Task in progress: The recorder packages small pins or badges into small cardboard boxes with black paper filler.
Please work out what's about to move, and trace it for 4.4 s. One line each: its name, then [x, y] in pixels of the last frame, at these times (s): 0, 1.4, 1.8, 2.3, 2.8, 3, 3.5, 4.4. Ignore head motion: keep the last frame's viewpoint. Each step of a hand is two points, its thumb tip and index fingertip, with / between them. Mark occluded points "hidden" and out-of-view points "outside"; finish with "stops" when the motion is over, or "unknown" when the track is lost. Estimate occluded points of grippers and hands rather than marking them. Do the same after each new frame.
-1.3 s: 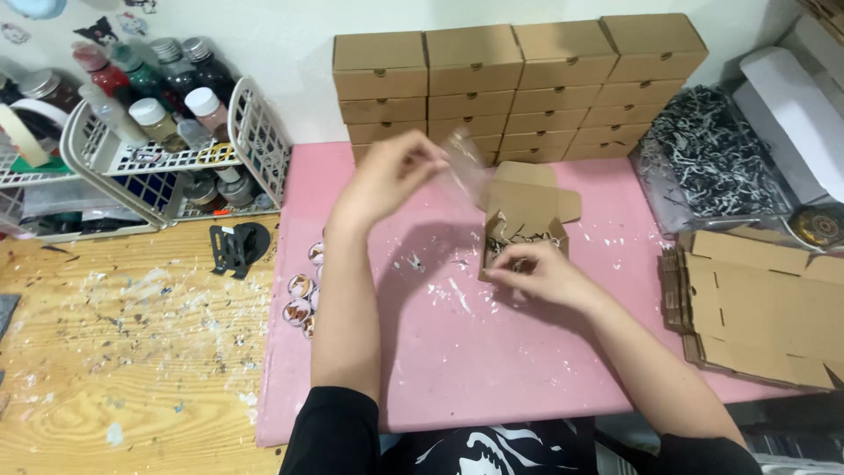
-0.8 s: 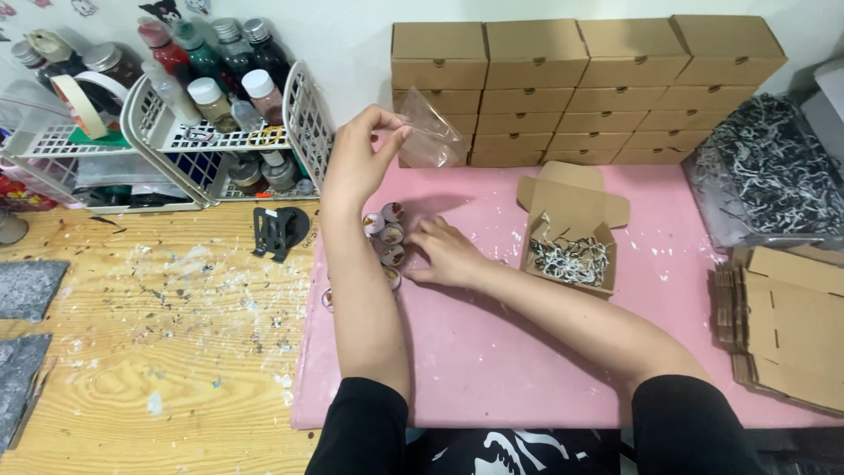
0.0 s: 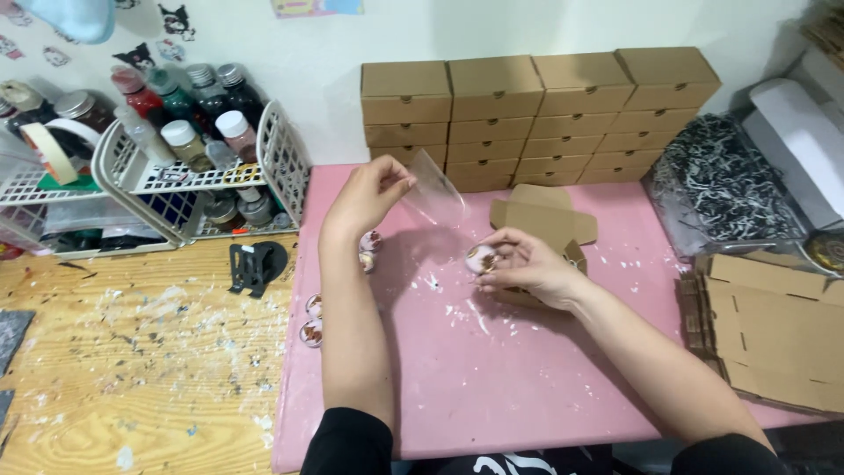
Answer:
small brown cardboard box: [541, 237] [541, 237] [541, 237] [541, 237] [541, 237] [541, 237] [541, 237] [531, 267]
small clear plastic bag: [434, 189] [583, 283] [595, 281] [588, 294] [582, 242] [581, 237] [568, 244] [537, 279]
round pink pin badge: [481, 259] [574, 226] [575, 235] [575, 266] [570, 248] [578, 241] [567, 250] [538, 283]
left hand: [411, 183]/[405, 183] [542, 271]/[539, 268] [551, 275]/[549, 269] [551, 270]/[553, 265] [542, 226]/[534, 225] [537, 223]/[526, 219] [515, 227]/[515, 225] [497, 272]/[491, 244]
right hand: [489, 276]/[481, 249] [576, 244]/[574, 215] [581, 250]/[578, 221] [574, 257]/[560, 252] [571, 268]/[561, 245] [584, 245]/[576, 231] [580, 246]/[587, 228] [548, 301]/[553, 299]

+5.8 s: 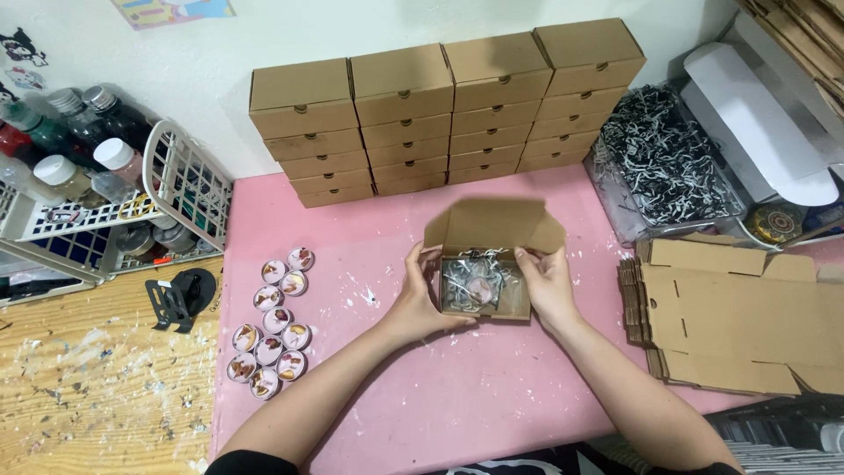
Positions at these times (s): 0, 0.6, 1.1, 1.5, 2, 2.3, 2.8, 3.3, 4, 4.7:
small brown cardboard box: [488, 267] [475, 262] [473, 267] [471, 268] [466, 265] [465, 266] [465, 266] [462, 265] [466, 255] [515, 229]
left hand: [471, 323]/[422, 240] [461, 298]/[430, 240] [459, 294]/[431, 241] [460, 294]/[426, 247] [444, 274]/[431, 243] [443, 275]/[430, 244] [429, 266]/[423, 240] [426, 277]/[414, 240] [432, 281]/[420, 233] [483, 296]/[483, 247]
right hand: [518, 252]/[532, 229] [492, 282]/[517, 223] [532, 246]/[509, 233] [510, 261]/[504, 236] [487, 282]/[486, 248] [487, 282]/[486, 248] [502, 269]/[484, 249] [496, 278]/[507, 230] [495, 271]/[512, 220] [539, 233]/[534, 224]

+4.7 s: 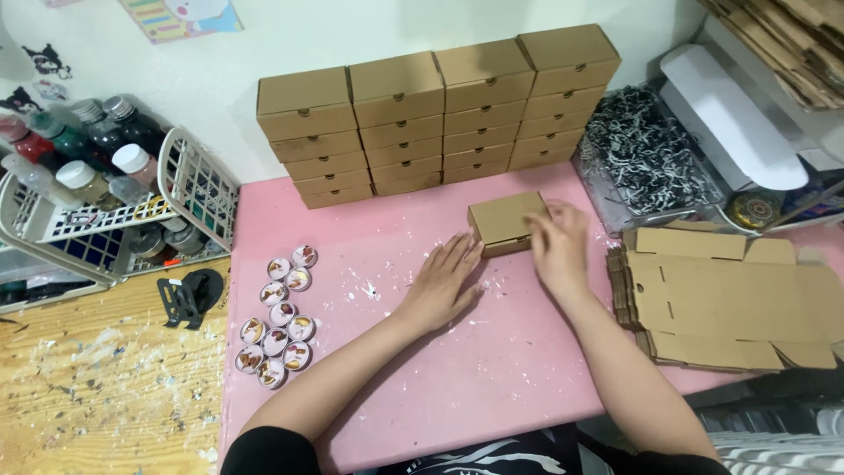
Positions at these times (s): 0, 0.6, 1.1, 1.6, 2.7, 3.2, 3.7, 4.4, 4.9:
small brown cardboard box: [508, 222] [550, 167] stops
foldable brown cardboard box blank: [732, 298] [732, 298] [732, 298] [736, 292] [751, 298] [529, 189] [468, 230] [470, 282] [455, 264]
left hand: [480, 289]/[478, 242] [525, 224]/[523, 184] [573, 261]/[573, 224] [607, 303]/[609, 267] [638, 268]/[622, 287] [440, 225]/[451, 224] [439, 327]/[450, 317] [463, 323]/[449, 254] [446, 287]/[430, 252]
right hand: [532, 228]/[526, 219] [547, 214]/[556, 174] [600, 224]/[629, 214] [645, 237]/[652, 235] [652, 249]/[651, 238] [487, 359]/[481, 337] [518, 242]/[503, 222] [501, 260]/[496, 237] [501, 287]/[484, 240]

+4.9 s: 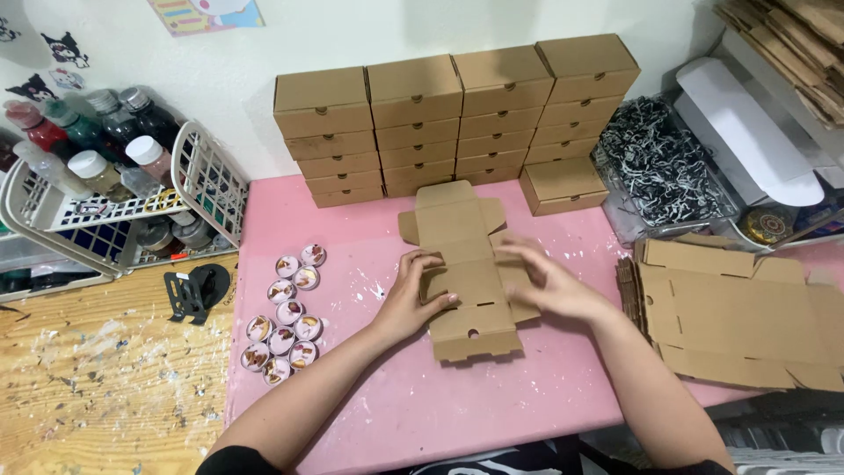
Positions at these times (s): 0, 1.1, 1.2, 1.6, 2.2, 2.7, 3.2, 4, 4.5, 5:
foldable brown cardboard box blank: [466, 273] [470, 288] [470, 285] [476, 277] [469, 261] [470, 261] [484, 255] [490, 236] [491, 255] [491, 255]
clump of black and white shredded paper: hidden hidden hidden hidden hidden hidden hidden [663, 174] [659, 173] [616, 160]
left hand: [456, 297]/[440, 260] [447, 390]/[460, 277] [458, 376]/[457, 273] [461, 367]/[463, 269] [459, 318]/[444, 302] [458, 317]/[444, 313] [458, 309]/[456, 299] [544, 272]/[541, 235] [639, 183]/[648, 151] [590, 149]/[595, 141]
right hand: [512, 299]/[495, 250] [482, 313]/[477, 261] [483, 308]/[478, 259] [513, 271]/[483, 252] [491, 302]/[495, 282] [486, 324]/[500, 316] [504, 287]/[499, 271] [670, 176]/[672, 161] [663, 183]/[691, 154] [658, 193]/[662, 185]

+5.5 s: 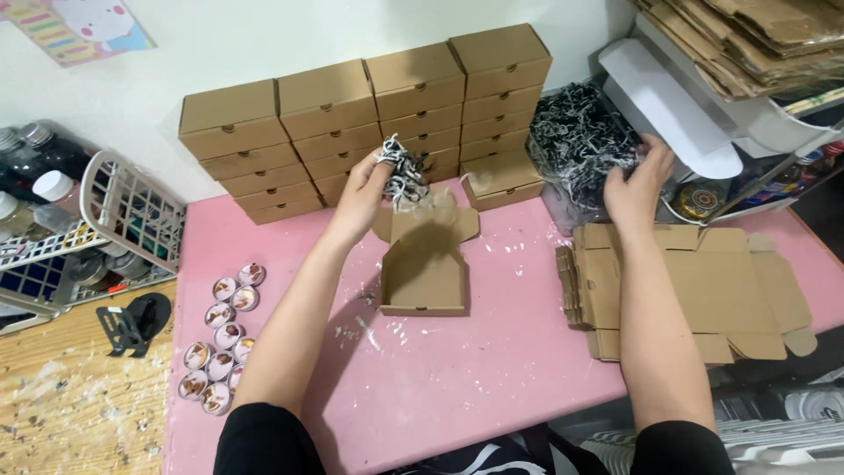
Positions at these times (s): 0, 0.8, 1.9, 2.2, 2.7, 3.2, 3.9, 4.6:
clump of black and white shredded paper: [402, 174] [406, 265] [391, 284] [388, 283] [400, 287] [404, 290] [434, 292] [423, 301]
left hand: [390, 160]/[406, 158] [414, 251]/[420, 246] [397, 273]/[406, 255] [397, 272]/[406, 257] [385, 276]/[379, 265] [397, 261]/[406, 258] [425, 297]/[435, 285] [433, 298]/[432, 284]
right hand: [622, 170]/[645, 138] [432, 254]/[418, 232] [441, 288]/[426, 285] [442, 298]/[430, 295] [435, 285]/[435, 283] [440, 266]/[435, 269] [583, 196]/[590, 204] [579, 197]/[580, 193]

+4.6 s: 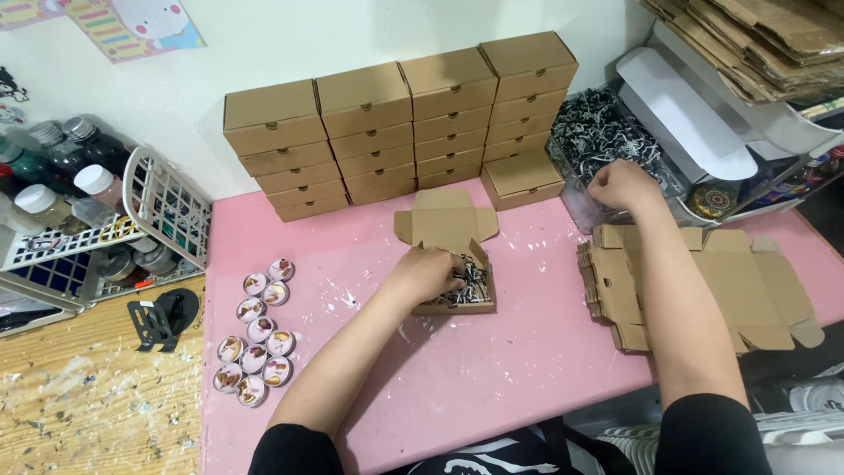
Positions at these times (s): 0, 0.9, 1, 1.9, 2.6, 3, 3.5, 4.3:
foldable brown cardboard box blank: [448, 257] [448, 257] [448, 257] [448, 257] [448, 257] [448, 257] [448, 257] [428, 256]
clump of black and white shredded paper: [466, 282] [437, 273] stops
small clear plastic bag: [589, 206] [580, 196] [587, 196] [424, 276] [411, 328] [418, 336] [399, 290] [375, 256]
left hand: [460, 287]/[458, 274] [569, 230]/[570, 189] [581, 220]/[580, 171] [408, 260]/[401, 242] [403, 294]/[411, 283] [409, 304]/[406, 298] [368, 263]/[373, 266] [341, 248]/[351, 253]
right hand: [594, 193]/[594, 190] [592, 188]/[591, 185] [592, 191]/[592, 184] [436, 261]/[430, 232] [423, 307]/[420, 297] [426, 308]/[420, 298] [431, 302]/[433, 294] [422, 324]/[424, 314]

